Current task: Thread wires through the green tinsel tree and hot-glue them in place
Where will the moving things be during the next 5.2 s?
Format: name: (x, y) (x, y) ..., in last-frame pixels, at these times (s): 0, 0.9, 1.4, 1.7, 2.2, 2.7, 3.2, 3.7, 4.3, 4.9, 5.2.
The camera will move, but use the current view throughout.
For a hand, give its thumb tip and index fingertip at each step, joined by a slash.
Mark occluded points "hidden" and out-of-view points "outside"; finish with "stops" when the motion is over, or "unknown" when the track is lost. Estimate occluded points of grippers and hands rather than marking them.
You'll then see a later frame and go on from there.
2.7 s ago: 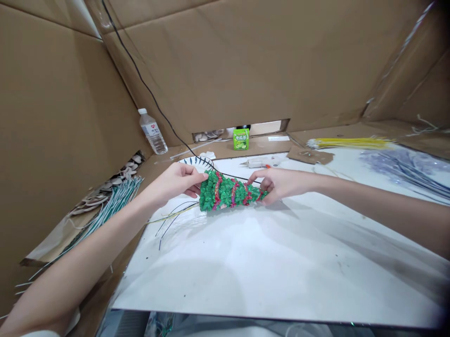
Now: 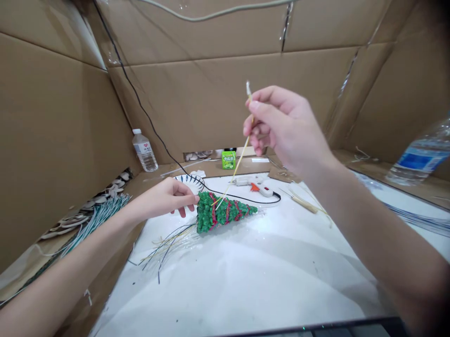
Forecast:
yellow and white LED wire: (244, 148) (232, 162) (231, 159) (231, 158) (225, 161) (231, 168) (229, 169) (231, 168) (228, 186) (229, 192) (225, 192)
left hand: (201, 199)/(197, 210) (202, 202)/(197, 213) (204, 203)/(197, 214) (204, 204)/(198, 214) (200, 202)/(199, 215) (197, 217)/(199, 224) (199, 215)/(198, 223) (201, 214)/(201, 222) (203, 216)/(203, 220) (200, 215)/(199, 220) (194, 212)/(192, 219)
right hand: (252, 103)/(251, 109) (233, 131)/(236, 134) (235, 131)/(238, 132) (233, 133)/(236, 134) (223, 141)/(227, 147) (219, 153)/(225, 165) (218, 156)/(221, 170) (215, 187)/(226, 198) (212, 202)/(217, 208) (228, 199)/(221, 200) (234, 192)/(232, 193)

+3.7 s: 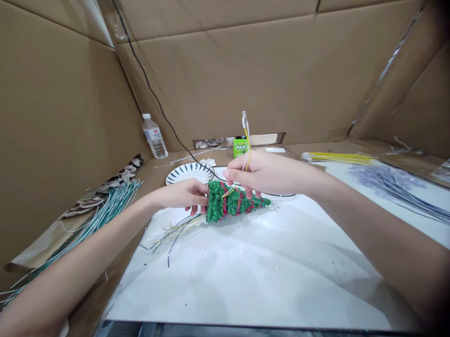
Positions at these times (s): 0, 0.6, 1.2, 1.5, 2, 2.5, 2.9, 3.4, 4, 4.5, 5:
green tinsel tree with red garland: (232, 202) (231, 205) (231, 203) (228, 204) (227, 207) stops
yellow and white LED wire: (247, 155) (242, 176) (243, 182) (238, 181) (222, 196) (225, 199) (220, 201) stops
left hand: (211, 204)/(210, 212) (213, 206)/(212, 210) (210, 205)/(208, 210) (203, 201)/(201, 208) (206, 208)/(209, 212) (203, 210)/(199, 215) (205, 212)/(206, 217) (202, 210)/(201, 218) stops
right hand: (228, 175)/(240, 189) (224, 192)/(228, 199) (242, 189)/(234, 190) (249, 182)/(246, 183) (233, 192)/(233, 198) (238, 194)/(241, 196) (228, 200)/(231, 204) (228, 198)/(230, 201) (230, 194)/(231, 197) (227, 196)/(234, 201) (224, 197)/(225, 198)

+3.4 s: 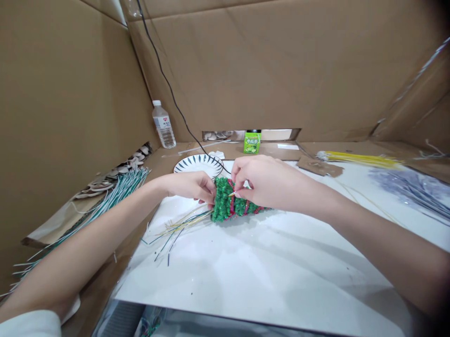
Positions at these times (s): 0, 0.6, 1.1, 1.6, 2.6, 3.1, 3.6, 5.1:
right hand: (241, 192)/(242, 196) (244, 188)/(244, 192) (240, 190)/(247, 196) (237, 190)/(238, 192) (235, 190)/(237, 196) (236, 190)/(240, 196) (232, 192)/(229, 190) (287, 173)/(271, 162)

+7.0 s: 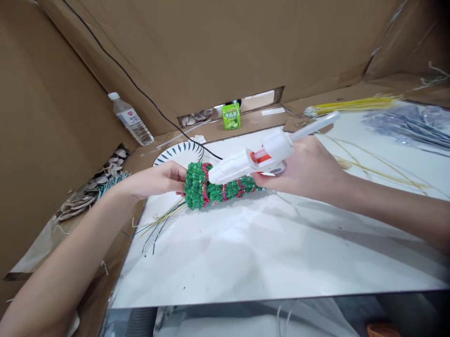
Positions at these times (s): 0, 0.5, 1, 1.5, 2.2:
white hot glue gun: (255, 159) (255, 175) (257, 184) (258, 191) (259, 195)
right hand: (260, 170)/(266, 164) (261, 174)/(271, 173) (263, 176)/(271, 178) (263, 179)/(266, 176) (264, 178)/(267, 176)

